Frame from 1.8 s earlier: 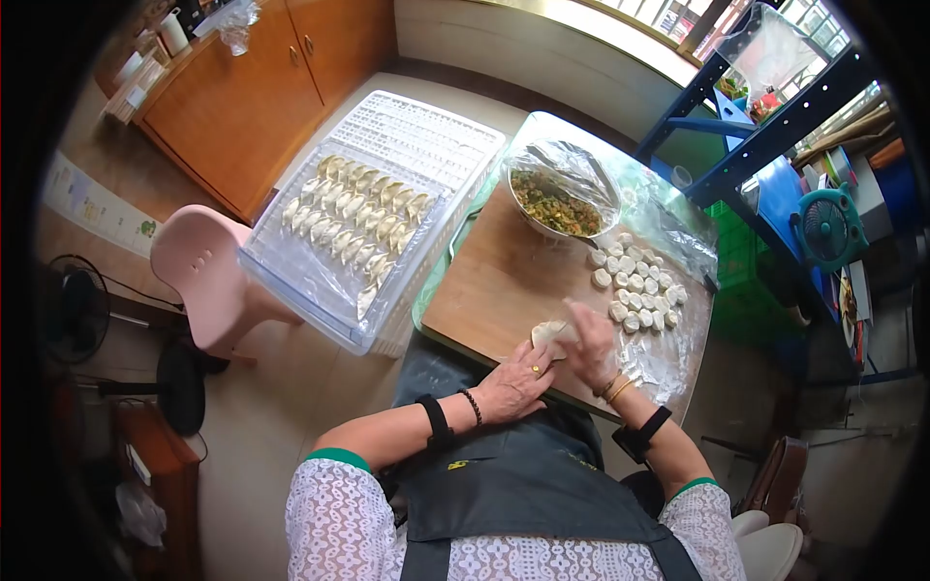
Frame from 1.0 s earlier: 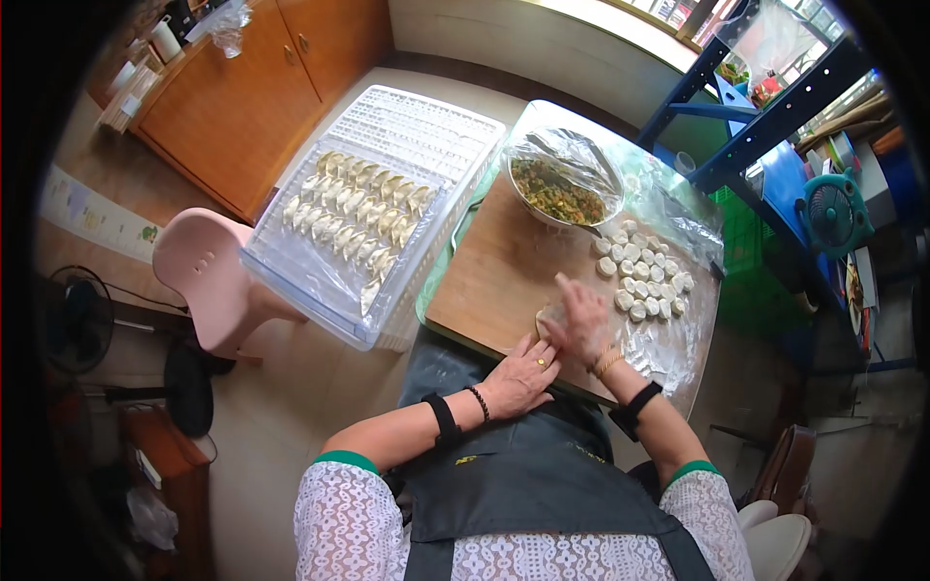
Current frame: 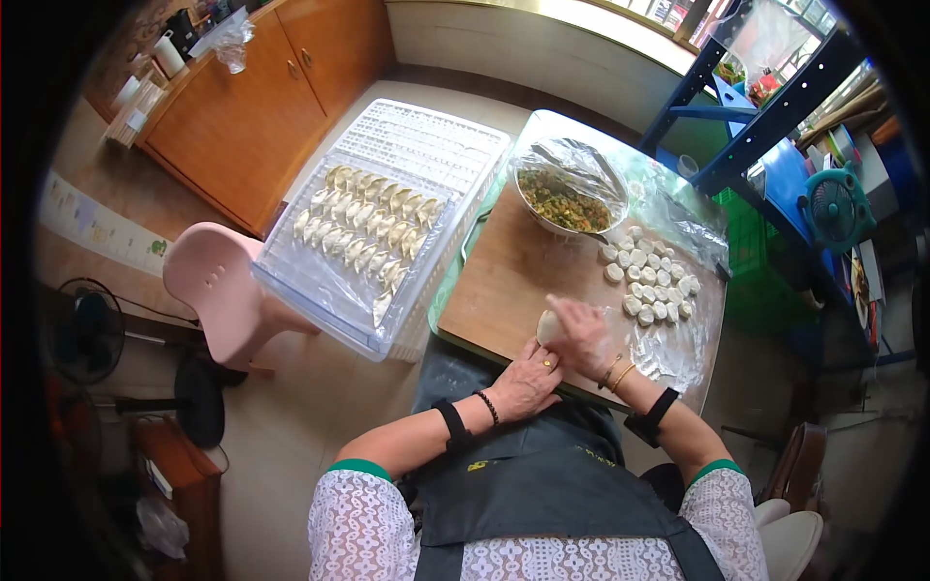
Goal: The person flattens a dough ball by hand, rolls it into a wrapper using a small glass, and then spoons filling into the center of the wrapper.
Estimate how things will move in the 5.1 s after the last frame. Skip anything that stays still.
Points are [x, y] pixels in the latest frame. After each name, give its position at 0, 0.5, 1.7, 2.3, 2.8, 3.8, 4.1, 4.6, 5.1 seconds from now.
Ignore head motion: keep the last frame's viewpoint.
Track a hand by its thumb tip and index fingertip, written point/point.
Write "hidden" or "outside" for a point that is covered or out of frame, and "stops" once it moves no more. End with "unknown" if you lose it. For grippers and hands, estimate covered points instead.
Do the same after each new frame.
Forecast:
round dough wrapper: [549, 328] [554, 330] [574, 332] [562, 326] [564, 334] [551, 334] [567, 337] [558, 329] [546, 331]
small clear glass: [568, 307] [566, 300] [599, 308] [601, 305] [590, 306] [579, 294] [576, 291] [575, 320] hidden
left hand: [554, 401]/[564, 365] [554, 398]/[563, 360] [577, 401]/[585, 365] [564, 385]/[568, 347] [568, 402]/[578, 368] [557, 404]/[568, 368] [556, 402]/[571, 366] [549, 396]/[563, 360] [544, 391]/[556, 357]
right hand: [552, 338]/[560, 289] [556, 317]/[573, 272] [583, 314]/[610, 278] [587, 309]/[612, 275] [570, 319]/[594, 283] [549, 351]/[554, 309] [560, 301]/[587, 263] [555, 327]/[583, 288] [544, 336]/[554, 298]

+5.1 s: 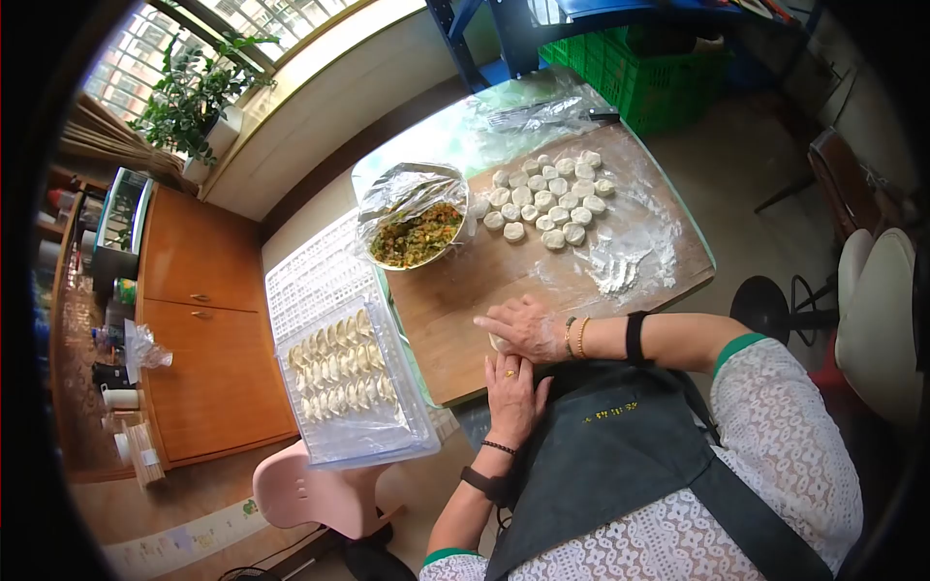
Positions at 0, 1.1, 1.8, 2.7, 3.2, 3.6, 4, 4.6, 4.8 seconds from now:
round dough wrapper: [500, 340] [531, 321] [502, 331] [520, 325] [514, 326] [514, 329] [499, 341] [498, 335] [508, 333]
left hand: [546, 380]/[527, 349] [569, 369]/[552, 333] [541, 366]/[521, 339] [559, 372]/[539, 340] [551, 373]/[530, 341] [555, 376]/[536, 345] [554, 380]/[533, 351] [543, 382]/[521, 352] [539, 382]/[519, 352]
right hand: [503, 344]/[478, 314] [508, 301]/[505, 245] [503, 301]/[493, 253] [510, 306]/[493, 265] [497, 291]/[490, 245] [500, 312]/[491, 265] [504, 340]/[478, 307] [511, 353]/[491, 314] [501, 314]/[498, 263]

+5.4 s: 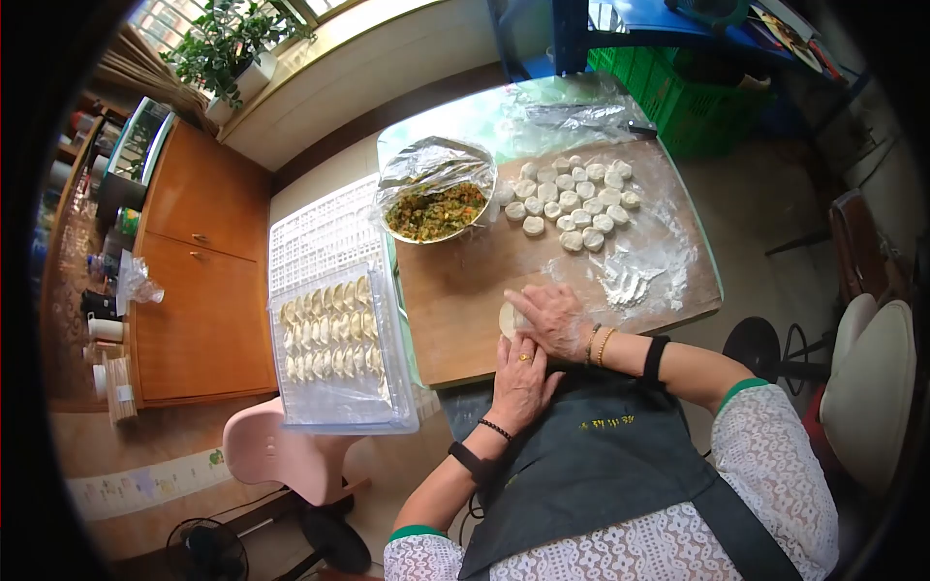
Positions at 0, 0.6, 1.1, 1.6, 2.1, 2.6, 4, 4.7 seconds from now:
round dough wrapper: [511, 320] [502, 327] [493, 330] [501, 321] [519, 317] [508, 320] [500, 326] [522, 313]
small clear glass: hidden hidden hidden [515, 262] [524, 281] [514, 312] [506, 271] [526, 267]
left hand: [557, 374]/[543, 335] [552, 376]/[539, 342] [541, 378]/[524, 345] [536, 366]/[517, 329] [564, 369]/[552, 333] [555, 378]/[542, 343] [524, 366]/[504, 331] [559, 370]/[546, 332]
right hand: [521, 326]/[510, 284] [514, 338]/[493, 299] [505, 338]/[480, 301] [510, 284]/[511, 236] [512, 301]/[512, 247] [510, 331]/[496, 288] [498, 286]/[500, 240] [517, 287]/[520, 235]

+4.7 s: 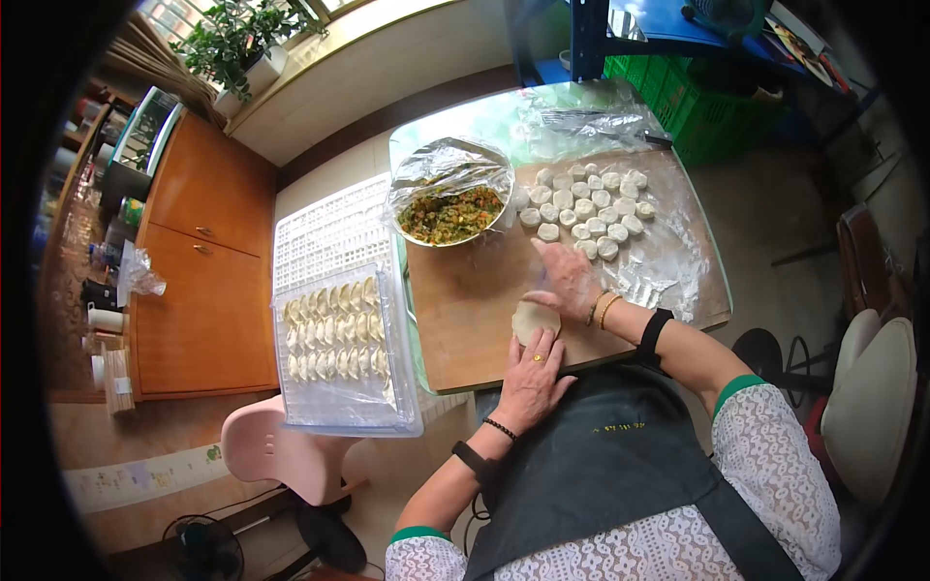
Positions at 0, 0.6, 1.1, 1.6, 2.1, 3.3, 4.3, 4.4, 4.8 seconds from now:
round dough wrapper: [535, 321] [522, 328] [509, 338] [503, 333] [509, 334] [519, 317] [518, 326] [524, 323] [505, 328]
small clear glass: [541, 275] [517, 284] [502, 313] [512, 329] [519, 300] [543, 273] [522, 301] [521, 277] [512, 317]
left hand: [570, 379]/[558, 341] [556, 384]/[544, 349] [553, 392]/[538, 357] [539, 389]/[522, 358] [545, 379]/[527, 344] [543, 364]/[524, 326] [561, 377]/[547, 340] [557, 373]/[542, 336] [556, 385]/[541, 347]
right hand: [530, 294]/[535, 242] [503, 302]/[503, 253] [495, 334]/[487, 289] [508, 347]/[497, 305] [515, 318]/[505, 269] [540, 294]/[541, 247] [516, 313]/[508, 271] [512, 290]/[512, 246] [511, 334]/[501, 288]

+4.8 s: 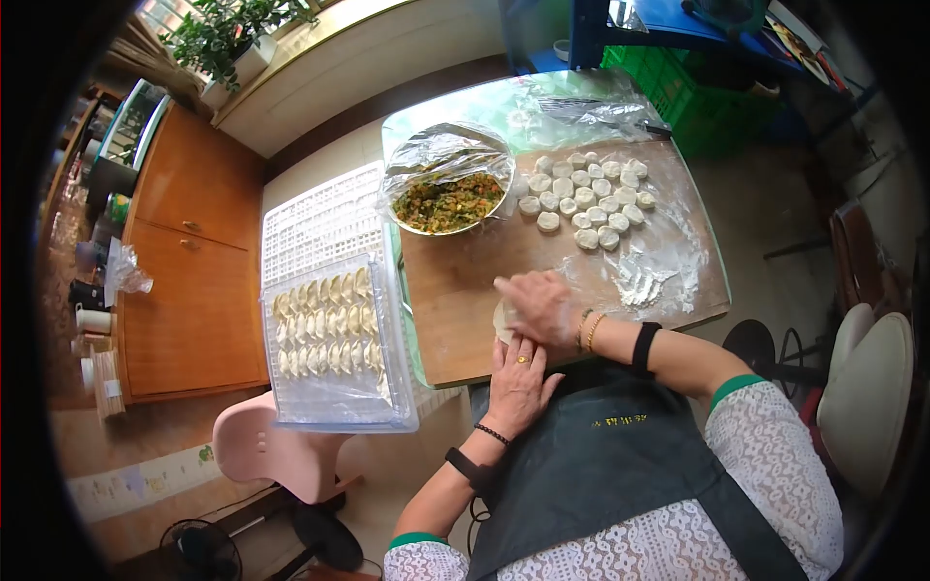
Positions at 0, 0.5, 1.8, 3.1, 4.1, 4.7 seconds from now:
round dough wrapper: [506, 320] [497, 333] [488, 334] [496, 327] [500, 318] [507, 311]
small clear glass: [513, 308] hidden [478, 308] [490, 290] [502, 307] [520, 313]
left hand: [558, 378]/[543, 338] [555, 380]/[539, 345] [535, 388]/[518, 353] [539, 384]/[519, 346] [538, 366]/[521, 330] [543, 367]/[528, 331]
right hand: [512, 326]/[501, 278] [511, 347]/[482, 314] [473, 326]/[460, 280] [484, 310]/[482, 267] [501, 327]/[485, 279] [519, 322]/[510, 273]

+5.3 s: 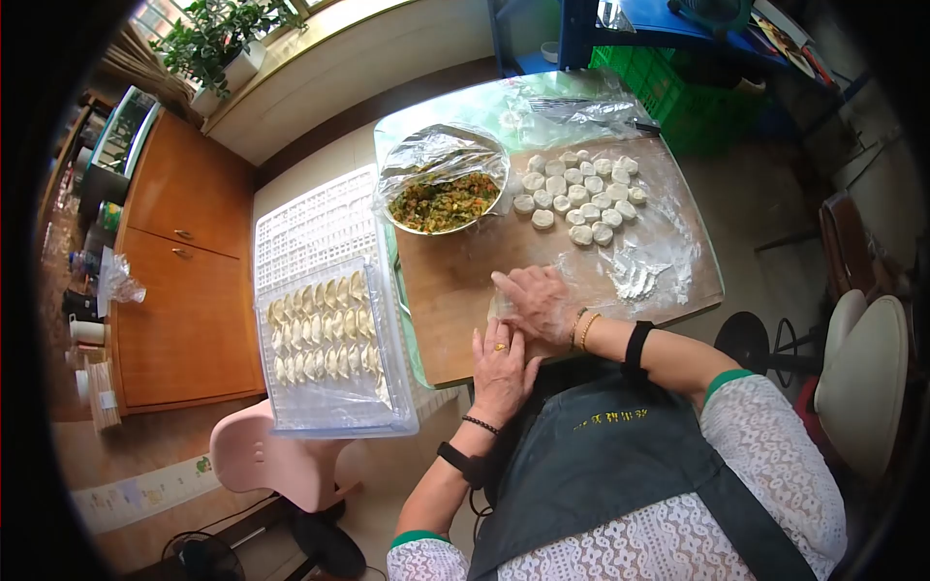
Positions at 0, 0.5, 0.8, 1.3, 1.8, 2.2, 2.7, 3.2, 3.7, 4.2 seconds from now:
round dough wrapper: [501, 312] [505, 316] [513, 317] [511, 316] [520, 311] [514, 321] [515, 325] [512, 326] [516, 307] [519, 311]
small clear glass: [509, 302] [526, 314] [525, 263] [515, 264] [535, 279] [527, 314] [538, 285] [540, 269] [526, 273] [520, 278]
left hand: [537, 364]/[522, 328] [542, 364]/[522, 327] [536, 367]/[517, 331] [544, 380]/[526, 345] [538, 366]/[520, 325] [530, 362]/[512, 327] [533, 366]/[510, 335] [535, 368]/[507, 334] [533, 373]/[506, 339] [561, 375]/[542, 335]
right hand: [505, 320]/[497, 275] [525, 322]/[507, 281] [516, 279]/[517, 235] [497, 282]/[509, 232] [521, 296]/[526, 249] [520, 329]/[512, 284] [529, 304]/[530, 252] [530, 292]/[534, 242] [514, 292]/[521, 243] [523, 296]/[508, 251]

